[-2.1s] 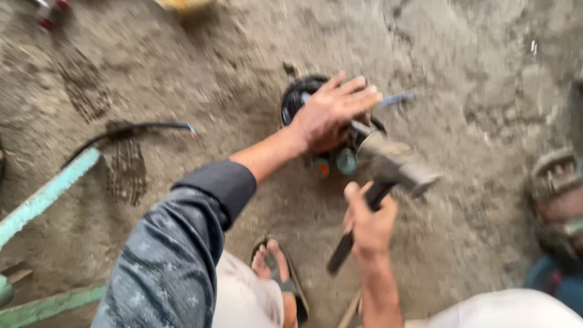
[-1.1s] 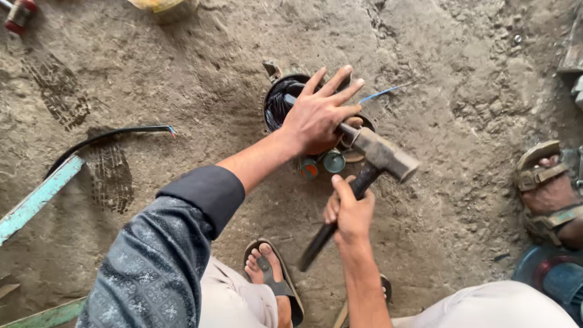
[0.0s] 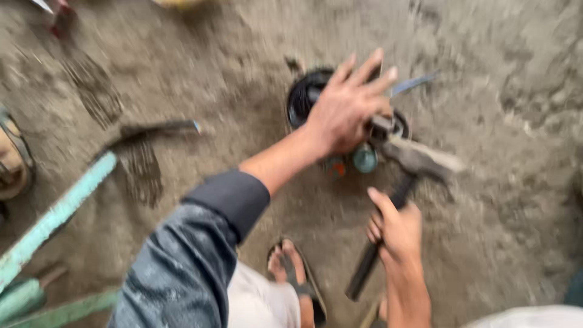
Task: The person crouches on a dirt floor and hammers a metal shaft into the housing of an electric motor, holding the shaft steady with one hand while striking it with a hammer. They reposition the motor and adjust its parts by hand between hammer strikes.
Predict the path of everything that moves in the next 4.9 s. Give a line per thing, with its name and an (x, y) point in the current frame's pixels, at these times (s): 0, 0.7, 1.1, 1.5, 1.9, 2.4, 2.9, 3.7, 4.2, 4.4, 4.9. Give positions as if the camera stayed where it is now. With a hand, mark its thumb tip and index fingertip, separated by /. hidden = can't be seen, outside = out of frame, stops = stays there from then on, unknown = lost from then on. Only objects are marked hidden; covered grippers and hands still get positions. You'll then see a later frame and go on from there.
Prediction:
hammer with dark metal handle: (403, 190) (516, 214) (424, 190) (424, 179) (487, 197) (498, 198) (524, 210) (427, 172) (414, 171) (516, 184) (427, 183)
steel chisel shaft: (373, 123) (378, 120) (371, 115) (375, 117) (383, 109) (377, 110) (374, 107) (368, 105) (364, 104) (366, 103) (359, 101)
left hand: (375, 117)/(381, 109) (372, 115)/(383, 113) (365, 115)/(378, 110) (364, 111)/(377, 106) (371, 107)/(380, 102) (366, 107)/(378, 100) (376, 100)/(376, 93) (362, 98)/(371, 91) (357, 97)/(366, 82) (364, 95)/(364, 88) (360, 96)/(360, 90)
right hand: (379, 195)/(387, 208) (476, 195)/(473, 213) (397, 193)/(410, 207) (396, 179)/(403, 187) (468, 178)/(452, 198) (507, 160)/(490, 192) (541, 173)/(523, 205) (404, 174)/(415, 184) (392, 169)/(405, 188) (468, 155)/(471, 189) (405, 180)/(414, 191)

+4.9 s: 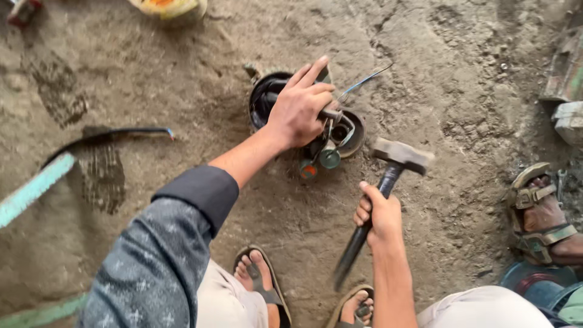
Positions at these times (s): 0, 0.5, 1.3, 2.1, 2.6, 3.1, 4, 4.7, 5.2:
hammer with dark metal handle: (383, 190) (369, 223) (395, 210) (362, 171) (379, 222) (362, 227) stops
steel chisel shaft: (326, 113) (319, 104) (325, 114) (331, 114) (330, 99) (298, 96) (231, 91) (256, 76) (232, 86)
left hand: (328, 108)/(328, 103) (328, 102)/(337, 94) (317, 114)/(343, 90) (329, 116)/(346, 81) (336, 102)/(345, 67) unknown
right hand: (365, 186)/(372, 196) (359, 202)/(361, 212) (390, 191)/(388, 211) (337, 179)/(352, 186) (372, 200)/(377, 212) (356, 210)/(360, 219) (347, 215)/(352, 220) stops

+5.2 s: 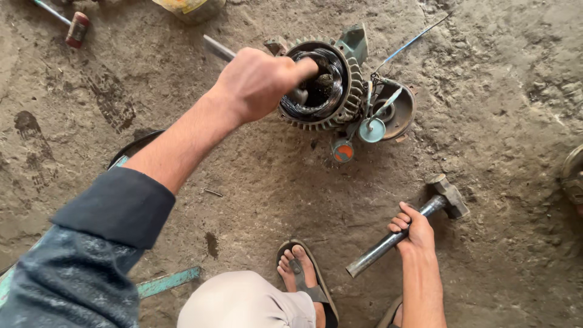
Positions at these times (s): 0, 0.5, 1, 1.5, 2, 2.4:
steel chisel shaft: (255, 69) (259, 53) (259, 84) (240, 71) (257, 66) (252, 73)
left hand: (294, 78)/(303, 72) (285, 83)/(279, 86) (283, 75)/(295, 70) (287, 90)/(285, 30) (301, 62)/(295, 53) (303, 78)/(291, 41)

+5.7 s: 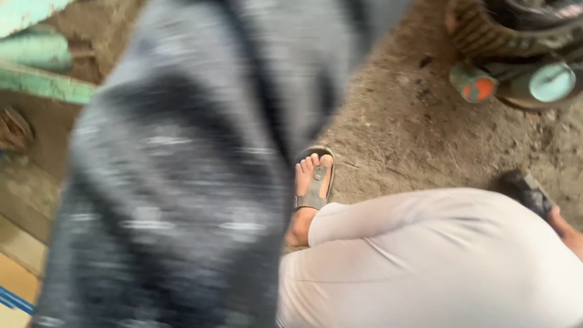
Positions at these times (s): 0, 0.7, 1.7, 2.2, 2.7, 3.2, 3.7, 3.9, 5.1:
hammer with dark metal handle: (528, 195) (520, 237) (505, 235) (511, 222) (516, 231) (511, 235) (508, 234) (507, 235) outside
steel chisel shaft: hidden outside outside outside outside (574, 14) outside outside outside
green finned electric motor housing: (519, 27) outside outside outside stops
left hand: (490, 241)/(504, 218) outside outside outside outside outside outside outside outside
right hand: (552, 199)/(534, 217) (539, 203)/(519, 204) (525, 198)/(511, 198) (526, 193)/(516, 196) (530, 195)/(521, 200) (527, 199)/(517, 204) (525, 198)/(515, 204) (521, 197)/(512, 203) outside

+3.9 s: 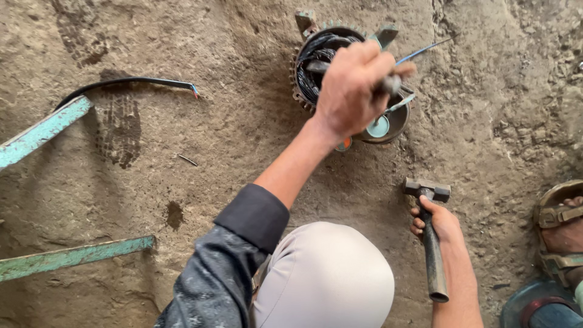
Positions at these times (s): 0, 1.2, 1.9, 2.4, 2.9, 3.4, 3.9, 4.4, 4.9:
hammer with dark metal handle: (430, 230) (445, 132) (522, 128) (519, 132) (547, 192) (531, 210) (439, 214) (406, 230) (455, 164)
steel chisel shaft: (352, 76) (345, 72) (341, 58) (342, 70) (343, 76) (345, 74) (334, 92) (334, 100) (356, 74)
left hand: (411, 75)/(384, 82) (383, 68)/(374, 64) (364, 44)/(374, 23) (385, 60)/(367, 67) (392, 63)/(374, 72) (384, 70)/(386, 60) (372, 102)/(383, 89) (361, 114)/(402, 91) (355, 69)/(400, 34)
right hand: (423, 197)/(420, 204) (442, 121)/(448, 135) (482, 141)/(515, 105) (509, 112)/(521, 101) (540, 154)/(524, 150) (565, 168)/(530, 166) (459, 194)/(451, 199) (422, 212)/(415, 219) (446, 155)/(453, 145)

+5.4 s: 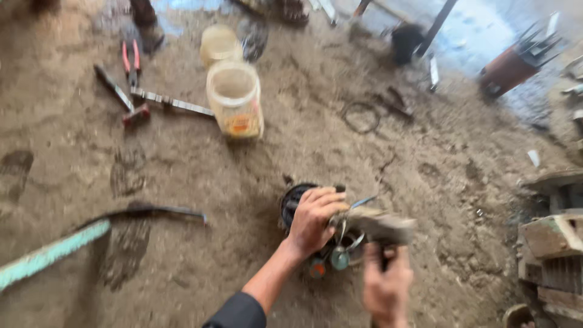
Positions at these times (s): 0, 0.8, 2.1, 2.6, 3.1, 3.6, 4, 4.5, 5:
hammer with dark metal handle: (383, 241) (461, 296) outside outside outside outside stops
steel chisel shaft: (330, 219) (326, 213) (284, 239) (249, 202) (245, 192) (253, 182) (244, 192) (246, 186) (274, 157)
left hand: (329, 221)/(345, 207) (336, 219)/(339, 212) (297, 234)/(313, 225) (281, 205)/(276, 195) (275, 195)/(269, 194) (275, 193)/(271, 188) (278, 201)/(268, 190) (272, 194)/(272, 190) (285, 176)/(288, 176)
right hand: (377, 248)/(386, 240) (487, 268)/(478, 261) outside outside outside stops

